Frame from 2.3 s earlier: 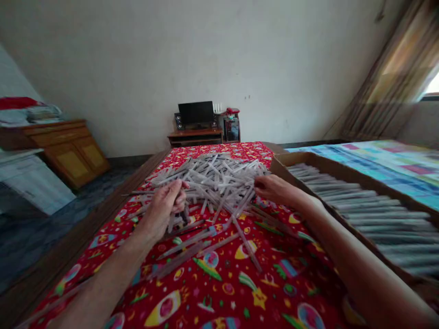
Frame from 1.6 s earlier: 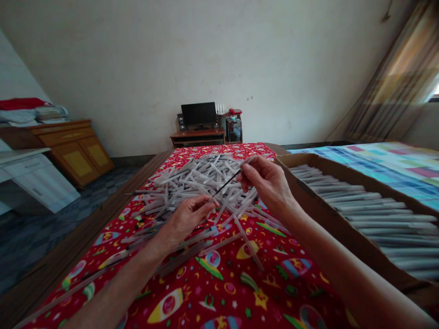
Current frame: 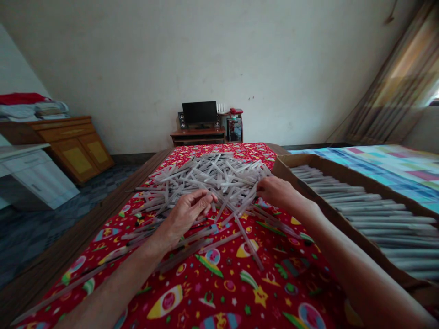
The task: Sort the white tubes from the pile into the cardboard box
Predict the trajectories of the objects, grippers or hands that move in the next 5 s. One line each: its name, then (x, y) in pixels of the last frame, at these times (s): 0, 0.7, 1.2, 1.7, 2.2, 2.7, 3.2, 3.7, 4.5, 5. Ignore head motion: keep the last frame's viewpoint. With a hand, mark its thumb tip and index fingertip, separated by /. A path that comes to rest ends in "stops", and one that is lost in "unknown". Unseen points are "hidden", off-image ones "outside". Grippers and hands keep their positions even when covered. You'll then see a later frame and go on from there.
left hand: (213, 196)/(216, 202) (213, 198)/(216, 203) (219, 204)/(220, 209) (220, 205)/(221, 210) (217, 203)/(221, 205) (218, 205)/(222, 204) (219, 205)/(223, 205) (218, 206)/(223, 206) (217, 205)/(223, 203) (218, 208)/(226, 205)
right hand: (261, 192)/(260, 194) (258, 195)/(258, 195) (225, 197)/(219, 197) (223, 198)/(219, 202) (219, 198)/(218, 201) (219, 198)/(221, 200) (219, 202)/(217, 199) (221, 200)/(223, 205) (218, 198)/(223, 203) (219, 193)/(228, 208)

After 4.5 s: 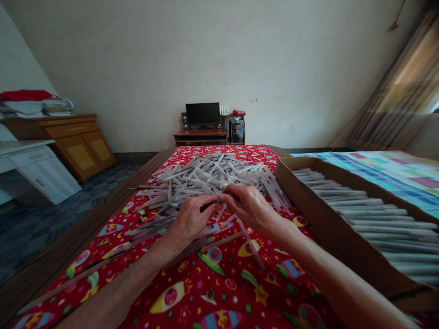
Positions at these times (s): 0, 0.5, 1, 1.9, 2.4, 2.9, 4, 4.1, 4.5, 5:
translucent white tube: (213, 202) (215, 202) (215, 202) (198, 209) (198, 210) (198, 210) (198, 211) (198, 210) (194, 200) (189, 194)
small black cap: hidden hidden hidden (190, 185) (192, 187) (192, 186) (192, 186) (192, 187) (181, 186) hidden
translucent white tube sleeve: hidden hidden hidden hidden hidden (250, 196) (261, 198) (263, 197) (229, 200) (208, 204)
left hand: (220, 204)/(226, 203) (222, 207)/(229, 204) (221, 207)/(227, 209) (190, 184)/(192, 185) (193, 184)/(195, 186) (195, 183)/(195, 187) (195, 182)/(195, 188) (195, 183)/(196, 187) (181, 178)/(181, 185) (175, 176)/(174, 180)
right hand: (222, 197)/(226, 203) (222, 193)/(231, 207) (223, 196)/(230, 202) (274, 199)/(269, 197) (271, 198)/(261, 197) (254, 186)/(255, 185) (260, 168)/(259, 176) (261, 168)/(260, 175) (237, 182)/(238, 188) (209, 203)/(209, 206)

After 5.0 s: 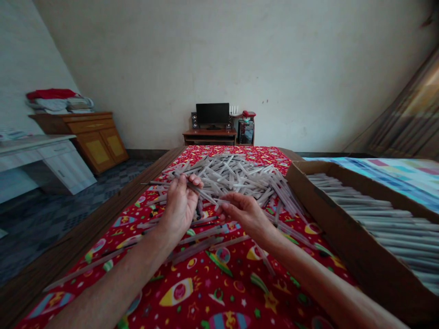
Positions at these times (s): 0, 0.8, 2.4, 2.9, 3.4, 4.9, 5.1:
translucent white tube: hidden hidden hidden hidden (206, 185) (198, 201) (200, 201)
left hand: (188, 173)/(187, 177) (190, 171)/(188, 177) (205, 186)/(204, 182) (217, 213)/(224, 211) (206, 183)/(205, 178) (206, 176)/(209, 179) (207, 178)/(210, 179)

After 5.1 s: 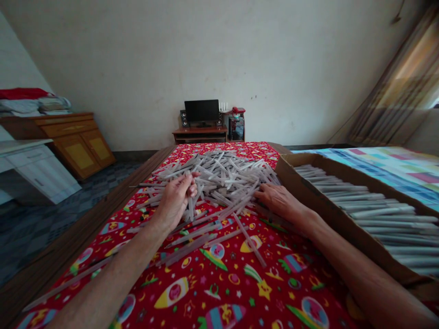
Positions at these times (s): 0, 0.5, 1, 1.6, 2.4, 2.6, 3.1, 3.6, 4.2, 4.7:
translucent white tube: (191, 200) (198, 195) (209, 195) (217, 202) (210, 188) (204, 185) (199, 179) (201, 182) (217, 195) (218, 195)
thin black rod: hidden (228, 182) (230, 192) hidden hidden hidden hidden hidden hidden hidden
left hand: (197, 176)/(200, 176) (208, 183)/(212, 181) (218, 198)/(223, 193) (224, 206)/(230, 201) (217, 190)/(222, 187) (213, 184)/(218, 183) (208, 180)/(214, 178) (209, 182)/(214, 182) (224, 198)/(228, 198) (224, 200)/(227, 198)
right hand: (261, 198)/(258, 199) (248, 190)/(246, 189) (247, 194)/(241, 195) (240, 202)/(239, 202) (241, 196)/(232, 194) (222, 215)/(221, 221) (193, 236)/(194, 238) (201, 226)/(201, 229) (230, 190)/(230, 192) (232, 194)/(226, 190)

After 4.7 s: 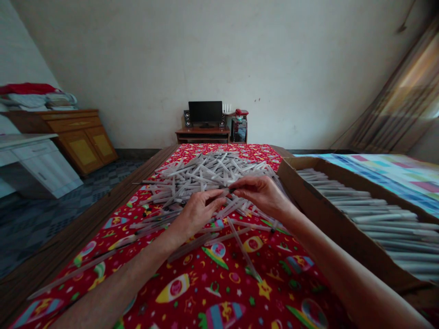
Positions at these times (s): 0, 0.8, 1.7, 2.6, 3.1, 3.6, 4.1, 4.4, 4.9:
translucent white tube: (221, 195) (219, 197) (218, 196) (220, 199) (219, 198) (209, 192) (211, 191) stops
small black cap: (230, 190) (226, 195) (225, 193) (228, 197) (225, 197) (206, 232) (181, 278) stops
left hand: (227, 200)/(229, 198) (222, 201)/(228, 202) (220, 201)/(226, 200) (220, 203)/(226, 202) (219, 203)/(226, 201) (214, 191)/(217, 193) (214, 190)/(217, 193) (216, 192)/(218, 194) (217, 193)/(219, 196)
right hand: (235, 194)/(229, 190) (230, 195)/(234, 204) (228, 192)/(238, 207) (227, 195)/(239, 211) (226, 196)/(236, 210) (225, 220)/(224, 222) (264, 179)/(261, 181) (264, 185)/(263, 185) (252, 182)/(249, 181)

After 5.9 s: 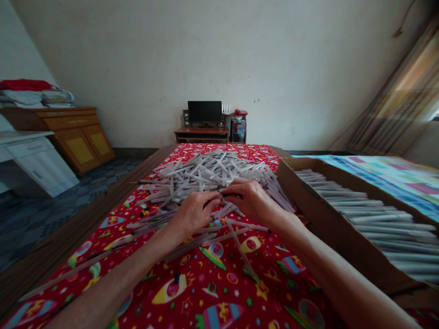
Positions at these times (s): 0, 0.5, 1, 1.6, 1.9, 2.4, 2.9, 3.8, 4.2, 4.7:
translucent white tube: (216, 196) (216, 196) (217, 196) (217, 196) (219, 198) (217, 196) (218, 197) (192, 199) (191, 199) (186, 192)
small black cap: (222, 195) (222, 193) (223, 194) (224, 193) (224, 195) (223, 194) (223, 195) (178, 171) (175, 174) (160, 170)
left hand: (220, 200)/(224, 203) (220, 201)/(225, 203) (220, 200)/(224, 202) (220, 200)/(224, 203) (222, 201)/(226, 205) (220, 200)/(225, 203) (221, 202)/(226, 205) (189, 170)/(187, 176) (185, 172)/(182, 177) (171, 168)/(168, 174)
right hand: (227, 197)/(221, 198) (225, 192)/(231, 204) (226, 193)/(228, 201) (226, 189)/(233, 203) (226, 191)/(236, 206) (226, 193)/(231, 205) (225, 192)/(234, 208) (225, 205)/(222, 209) (217, 204)/(218, 209) (205, 213)/(204, 215)

